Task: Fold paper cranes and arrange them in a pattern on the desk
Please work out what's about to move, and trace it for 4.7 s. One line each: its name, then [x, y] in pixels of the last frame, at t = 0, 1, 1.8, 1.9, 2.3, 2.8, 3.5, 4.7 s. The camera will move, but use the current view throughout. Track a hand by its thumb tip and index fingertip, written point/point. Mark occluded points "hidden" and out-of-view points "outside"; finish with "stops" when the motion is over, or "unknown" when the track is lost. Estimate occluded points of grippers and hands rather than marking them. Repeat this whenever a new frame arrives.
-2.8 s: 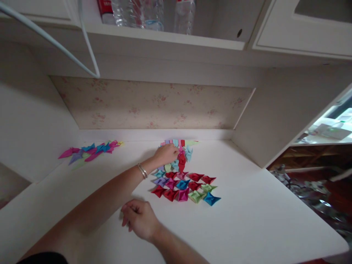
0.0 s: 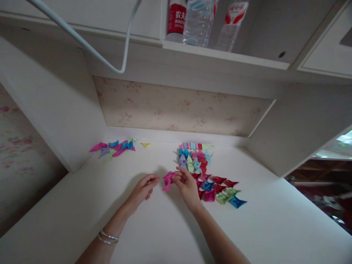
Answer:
pink paper crane: [169, 180] [170, 188] [166, 184] [166, 184] [166, 185] [166, 182] [168, 184] [222, 157]
left hand: [158, 180]/[159, 180] [164, 195]/[164, 201] [161, 190]/[161, 194] [161, 190]/[162, 195] [161, 189]/[162, 194] [161, 186]/[160, 194] [163, 188]/[160, 198] [164, 187]/[164, 191]
right hand: [174, 176]/[176, 168] [176, 184]/[180, 176] [171, 189]/[172, 177] [171, 189]/[172, 177] [170, 190]/[171, 180] [173, 187]/[171, 181] [174, 185]/[170, 183] [223, 159]/[223, 159]

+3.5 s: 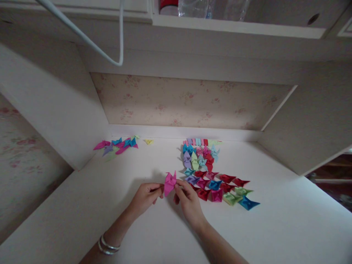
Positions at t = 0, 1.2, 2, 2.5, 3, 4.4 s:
pink paper crane: [170, 183] [229, 154] [223, 155] stops
left hand: [164, 188]/[162, 198] [166, 187]/[166, 190] [165, 185]/[165, 190] [163, 185]/[164, 189] [163, 186]/[164, 190] [146, 141]/[149, 139]
right hand: [176, 185]/[171, 182] [232, 156]/[231, 155] [227, 155]/[225, 155] [231, 155]/[229, 154] [221, 181]/[216, 177] [168, 208]/[164, 212]

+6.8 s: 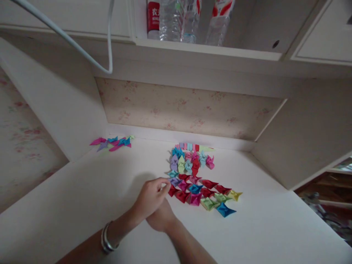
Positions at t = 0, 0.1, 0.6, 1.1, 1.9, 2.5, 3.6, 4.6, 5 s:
blue paper boat: [127, 142] [127, 142] [127, 142] [124, 141] [145, 165] [147, 177] stops
left hand: [169, 184]/[171, 186] [150, 180]/[150, 182] [140, 174]/[138, 179] [142, 176]/[146, 179] [135, 168]/[140, 175] [138, 175]/[142, 175] [139, 177]/[140, 182] stops

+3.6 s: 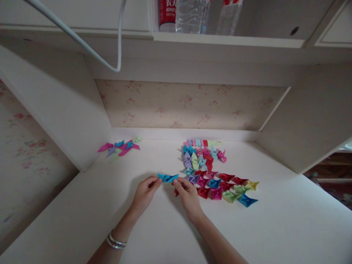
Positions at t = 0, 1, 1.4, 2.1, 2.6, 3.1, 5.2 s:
left hand: [161, 180]/[162, 184] [163, 182]/[164, 185] [162, 181]/[163, 185] [163, 181]/[164, 182] [162, 181]/[164, 183] [164, 184]/[165, 186] [169, 192]/[171, 196]
right hand: [175, 181]/[172, 182] [176, 179]/[173, 181] [176, 179]/[173, 181] [177, 179]/[173, 183] [176, 179]/[173, 183] [180, 179]/[176, 181] [232, 196]/[227, 193]

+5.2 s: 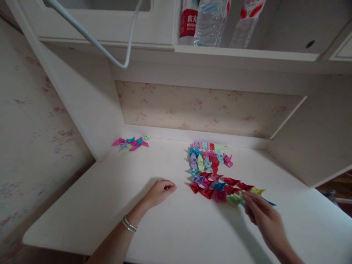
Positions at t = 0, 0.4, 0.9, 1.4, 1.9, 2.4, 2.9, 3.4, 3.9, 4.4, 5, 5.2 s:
blue paper boat: [139, 142] [139, 142] [139, 142] [141, 138] [176, 171] [183, 182] [181, 180] stops
left hand: [175, 187]/[176, 192] [156, 166]/[157, 168] unknown
right hand: [236, 197]/[231, 195] [168, 199]/[166, 205] [170, 199]/[168, 205] [172, 195]/[170, 201] [177, 194]/[178, 182] [189, 184]/[185, 184] [188, 183]/[185, 184] stops

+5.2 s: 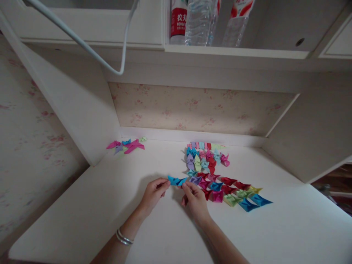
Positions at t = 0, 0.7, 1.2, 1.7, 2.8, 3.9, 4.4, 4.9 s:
blue paper boat: [177, 181] [177, 182] [177, 182] [177, 182] [178, 182] [177, 182] [174, 178] [261, 206]
left hand: [170, 182]/[171, 187] [170, 182]/[171, 187] [170, 182]/[171, 188] [170, 183]/[170, 187] [171, 183]/[172, 187] [167, 180]/[168, 177] [166, 180]/[164, 180] [257, 201]/[258, 202]

